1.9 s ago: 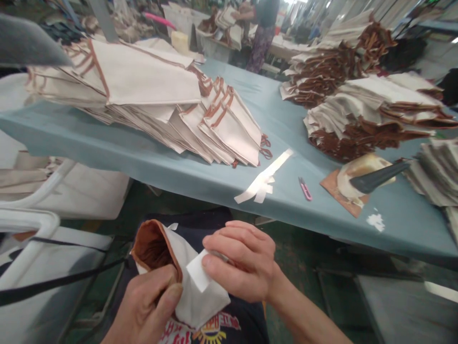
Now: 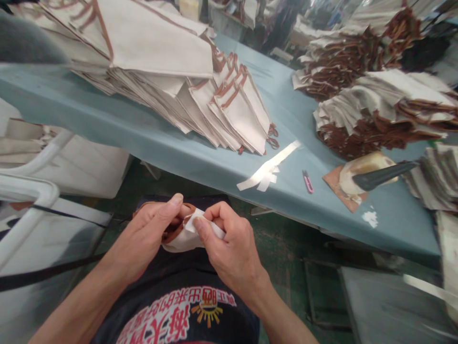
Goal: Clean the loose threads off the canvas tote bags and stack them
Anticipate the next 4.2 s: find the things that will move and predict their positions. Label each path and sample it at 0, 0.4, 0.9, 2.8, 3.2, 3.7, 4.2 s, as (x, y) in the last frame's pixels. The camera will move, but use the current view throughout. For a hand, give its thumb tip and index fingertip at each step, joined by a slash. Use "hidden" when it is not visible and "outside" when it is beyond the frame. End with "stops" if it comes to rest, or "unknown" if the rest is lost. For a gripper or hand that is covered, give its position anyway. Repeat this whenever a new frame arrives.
cream canvas tote bag with brown trim: (179, 236) (180, 233) (182, 223) (187, 274) (189, 275) (183, 282) (172, 285)
white fabric strip: (200, 223) (200, 216) (204, 215) (200, 286) (202, 284) (197, 290) (195, 300)
left hand: (187, 196)/(192, 233) (190, 224)/(194, 224) (189, 214)/(198, 219) (167, 218)/(183, 227) (174, 222)/(187, 229) (175, 228)/(194, 222) (168, 232)/(168, 252)
right hand: (196, 218)/(203, 231) (195, 212)/(200, 222) (192, 209)/(200, 219) (188, 226)/(200, 218) (188, 233)/(217, 228) (192, 234)/(206, 234) (199, 251)/(202, 257)

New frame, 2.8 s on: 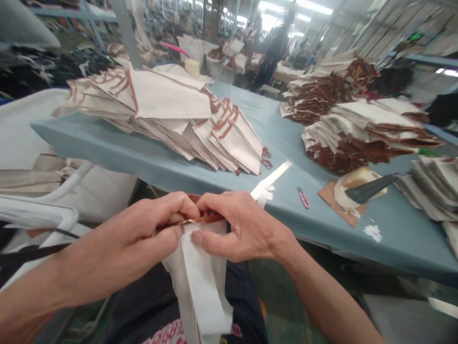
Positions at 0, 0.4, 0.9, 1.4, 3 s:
cream canvas tote bag with brown trim: (193, 272) (194, 274) (189, 284) (181, 284) (184, 254)
white fabric strip: (203, 282) (205, 282) (200, 291) (199, 298) hidden
left hand: (178, 227)/(190, 235) (183, 233)/(193, 238) (182, 240)/(198, 235) (178, 241)/(176, 260) (236, 298)/outside
right hand: (194, 234)/(203, 227) (193, 240)/(216, 236) (196, 241)/(208, 242) (202, 255)/(205, 260) (224, 251)/(213, 273)

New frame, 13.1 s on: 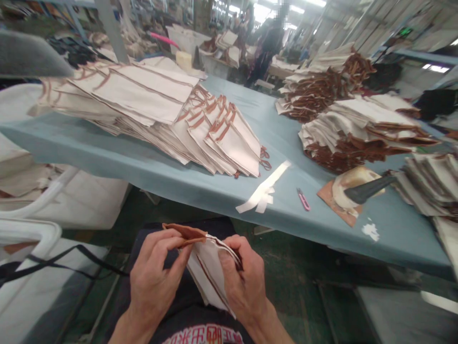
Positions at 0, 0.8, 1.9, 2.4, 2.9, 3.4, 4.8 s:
cream canvas tote bag with brown trim: (206, 263) (173, 282) (194, 287) (173, 264) (176, 293) (188, 282) (202, 255)
left hand: (186, 242)/(185, 245) (173, 291)/(179, 304) (188, 277)/(188, 292) (177, 264)/(162, 289) (173, 271)/(157, 307) (187, 272)/(172, 301) unknown
right hand: (224, 247)/(220, 256) (161, 321)/(190, 292) (186, 281)/(200, 280) (171, 281)/(184, 285) (172, 291)/(190, 289) (181, 285)/(196, 286) (217, 281)/(228, 276)

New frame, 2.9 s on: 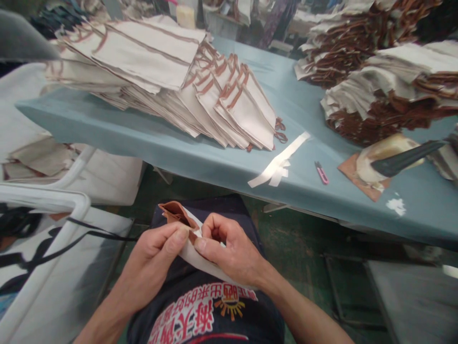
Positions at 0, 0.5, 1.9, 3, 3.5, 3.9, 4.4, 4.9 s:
cream canvas tote bag with brown trim: (195, 247) (204, 239) (213, 219) (252, 222) (255, 220) (260, 222) stops
left hand: (190, 229)/(178, 258) (203, 230)/(191, 254) unknown
right hand: (191, 245)/(207, 245) (198, 241)/(212, 243) (231, 241)/(242, 238) (274, 185)/(271, 181) (270, 188)/(264, 187) (269, 196)/(266, 187) (286, 180)/(282, 190) (276, 180)/(271, 186)

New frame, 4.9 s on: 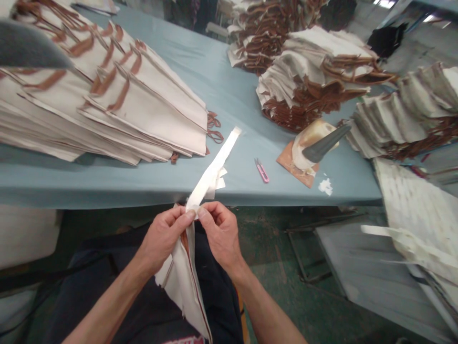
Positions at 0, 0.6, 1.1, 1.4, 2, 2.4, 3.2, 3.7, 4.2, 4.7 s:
cream canvas tote bag with brown trim: (182, 279) (179, 271) (186, 257) (187, 250) (189, 242) (194, 236) (192, 234) (182, 250) (164, 297) outside
white fabric strip: (211, 174) (205, 187) (216, 159) (219, 152) (225, 145) (230, 135) (267, 73) (222, 63) hidden hidden
left hand: (199, 210)/(191, 226) (178, 207)/(173, 205) (206, 197)/(207, 186) (210, 189)/(209, 181) (207, 190)/(207, 182) (211, 185)/(211, 178) (215, 180)/(214, 171) (195, 182)/(196, 179) (181, 229)/(191, 218) (78, 329)/(113, 289)
right hand: (198, 210)/(197, 216) (234, 153)/(232, 162) (229, 125)/(224, 133) (236, 114)/(233, 118) (248, 92)/(245, 99) (249, 86)/(246, 91) (297, 26)/(288, 16) (214, 8)/(213, 29) unknown

